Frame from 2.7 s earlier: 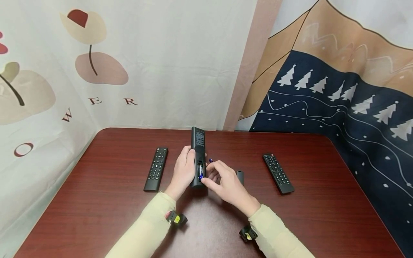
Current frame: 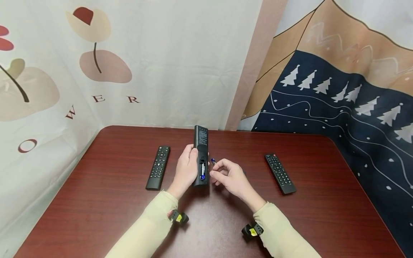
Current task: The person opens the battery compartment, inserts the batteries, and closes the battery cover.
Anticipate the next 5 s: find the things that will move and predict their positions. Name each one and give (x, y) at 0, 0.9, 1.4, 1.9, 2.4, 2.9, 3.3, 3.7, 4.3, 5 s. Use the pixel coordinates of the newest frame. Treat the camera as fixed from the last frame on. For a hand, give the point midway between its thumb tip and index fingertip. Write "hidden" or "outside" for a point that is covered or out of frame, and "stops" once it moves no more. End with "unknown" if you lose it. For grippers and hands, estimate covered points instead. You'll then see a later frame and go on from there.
right hand: (206, 173) (212, 166) (212, 163) (211, 162) (209, 161) stops

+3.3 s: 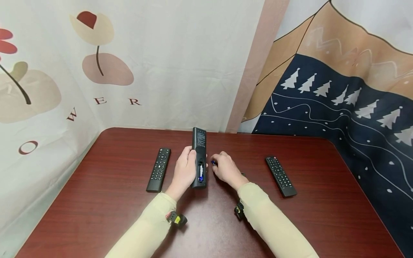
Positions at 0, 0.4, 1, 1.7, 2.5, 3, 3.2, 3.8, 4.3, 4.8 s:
blue and silver battery: (214, 163) (214, 165) (214, 165) (214, 164) (217, 164) (217, 165) (216, 167) (213, 168) (210, 169) (206, 170)

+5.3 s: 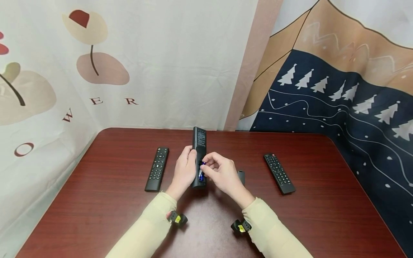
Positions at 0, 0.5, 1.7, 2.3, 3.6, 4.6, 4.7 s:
right hand: (196, 165) (195, 166) (191, 169) (190, 167) (191, 170) (204, 167) (207, 166)

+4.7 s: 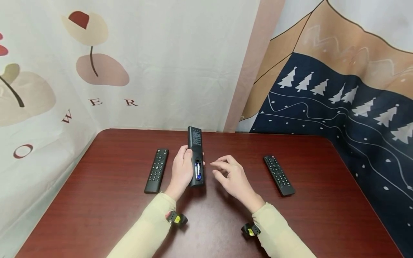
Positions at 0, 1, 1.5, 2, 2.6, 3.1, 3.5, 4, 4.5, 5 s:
black battery cover: (241, 181) (241, 181) (241, 181) (240, 180) (239, 180) (239, 180) (238, 179) (234, 178) (230, 177) (228, 177)
right hand: (207, 168) (226, 168) (230, 170) (231, 174) (232, 176) (231, 177) (230, 176) (226, 175) (222, 173) (220, 171)

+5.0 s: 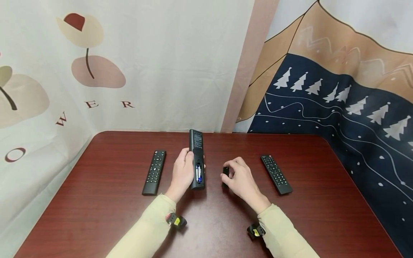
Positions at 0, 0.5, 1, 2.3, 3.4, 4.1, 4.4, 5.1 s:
black battery cover: (226, 177) (223, 177) (220, 176) (211, 172) (207, 173) stops
right hand: (217, 171) (215, 171) (213, 171) (203, 167) (200, 167) stops

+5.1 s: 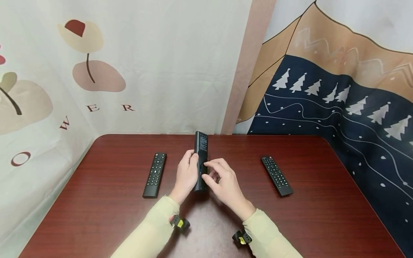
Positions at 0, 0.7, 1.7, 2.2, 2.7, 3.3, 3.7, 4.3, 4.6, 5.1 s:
long black remote with light-colored buttons: (201, 161) (201, 160) (200, 161) (195, 163) (188, 162) (177, 161) (169, 162) (157, 162) (152, 162) (144, 161)
black battery cover: (203, 173) (202, 173) (201, 175) (196, 177) (188, 177) hidden hidden hidden hidden hidden
left hand: (192, 152) (191, 152) (192, 153) (187, 153) (182, 153) (171, 152) (163, 153) (150, 153) (145, 154) (137, 155)
right hand: (198, 170) (197, 170) (199, 171) (203, 171) (208, 170) (216, 168) (219, 167) (225, 165) (228, 164) (233, 163)

